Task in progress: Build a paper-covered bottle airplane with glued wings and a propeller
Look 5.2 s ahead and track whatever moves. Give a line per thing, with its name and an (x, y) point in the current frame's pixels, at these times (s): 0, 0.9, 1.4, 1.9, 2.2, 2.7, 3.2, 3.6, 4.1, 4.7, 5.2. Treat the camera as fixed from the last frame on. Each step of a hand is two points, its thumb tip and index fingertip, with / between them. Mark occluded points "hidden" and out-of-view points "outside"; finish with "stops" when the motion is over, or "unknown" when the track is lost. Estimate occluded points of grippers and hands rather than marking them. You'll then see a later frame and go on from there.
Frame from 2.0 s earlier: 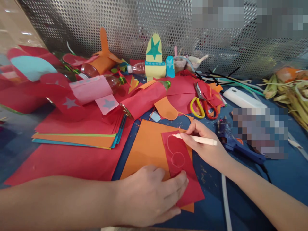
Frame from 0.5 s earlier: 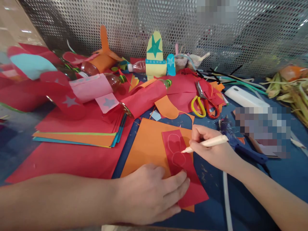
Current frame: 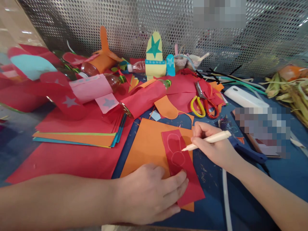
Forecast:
white marker pen: (207, 141) (201, 145) (209, 135) (203, 148) (203, 148) (201, 151) (201, 159) (204, 159) (207, 153) (207, 144) (207, 141)
small red paper with drawn propeller outline: (181, 166) (181, 165) (180, 156) stops
left hand: (179, 210)/(186, 182) (180, 210)/(189, 185) (180, 215)/(186, 184) (182, 216)/(183, 189) (181, 218)/(183, 190) (181, 220)/(183, 190) (181, 219)/(182, 192) (181, 220)/(181, 192) (181, 221)/(179, 193) (181, 220)/(180, 192) (183, 216)/(186, 194)
right hand: (193, 138)/(204, 142) (184, 142)/(197, 145) (192, 126)/(200, 140) (185, 146)/(197, 148) (184, 146)/(197, 148) (182, 154)/(195, 153) (182, 163)/(197, 160) (186, 166)/(202, 161) (191, 161)/(206, 156) (189, 145)/(202, 145) (188, 141)/(201, 143)

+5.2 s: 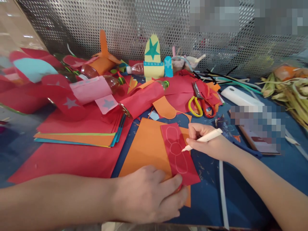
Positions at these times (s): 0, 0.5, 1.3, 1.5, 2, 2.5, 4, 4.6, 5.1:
white marker pen: (203, 139) (210, 128) (199, 152) (203, 150) (198, 153) (198, 155) (206, 153) (212, 139) (212, 137)
left hand: (180, 211)/(184, 191) (154, 143)/(163, 146) (164, 149)/(172, 150) (161, 155)/(171, 158) (173, 173)/(172, 164) (173, 173)/(172, 166) (174, 173)/(172, 166) (172, 173)/(175, 161) (159, 145)/(167, 138)
right hand: (186, 140)/(198, 141) (203, 116)/(201, 129) (186, 144)/(191, 157) (183, 152)/(195, 153) (180, 159)/(193, 156) (180, 161)/(193, 158) (188, 163)/(202, 158) (190, 139)/(204, 142) (203, 125)/(202, 136)

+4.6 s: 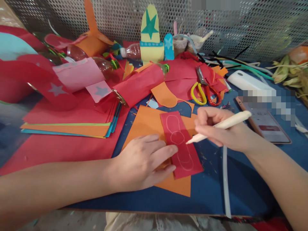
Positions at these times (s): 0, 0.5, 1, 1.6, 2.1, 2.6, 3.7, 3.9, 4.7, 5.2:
white marker pen: (219, 127) (222, 124) (207, 131) (190, 140) (225, 93) (190, 106) (186, 110) stops
small red paper with drawn propeller outline: (180, 144) (180, 144) (180, 144) (180, 144) (180, 144) (180, 144) (171, 146) (172, 146) (147, 105) (129, 93)
scissors with yellow and red handles: (204, 89) (204, 89) (204, 89) (204, 89) (204, 89) (204, 89) (210, 74) (211, 72) (225, 115) (191, 158)
left hand: (172, 164)/(175, 152) (157, 135)/(166, 127) (163, 142)/(167, 134) (164, 145)/(166, 146) (163, 141)/(167, 137) (160, 143)/(166, 146) (170, 157)/(178, 144) (164, 146)/(173, 131) (147, 91)/(146, 99) (115, 73)/(124, 84)
right hand: (192, 128)/(208, 132) (209, 112)/(207, 124) (191, 125)/(201, 130) (183, 137)/(187, 142) (213, 96)/(204, 101) (195, 105)/(187, 101) unknown

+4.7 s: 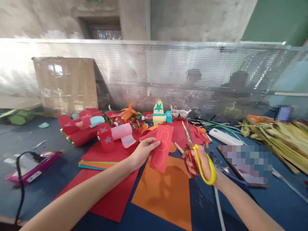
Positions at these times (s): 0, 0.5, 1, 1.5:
small red paper with drawn propeller outline: (162, 148) (155, 142) (160, 149) (161, 149)
scissors with yellow and red handles: (194, 153) (182, 170) (181, 172) (179, 170)
left hand: (163, 142)/(161, 145) (154, 136)/(153, 138) (159, 142)/(156, 146) (159, 143)/(156, 147)
right hand: (199, 144)/(186, 159) (183, 173)/(184, 184) (182, 181)/(185, 187) (180, 178)/(189, 183)

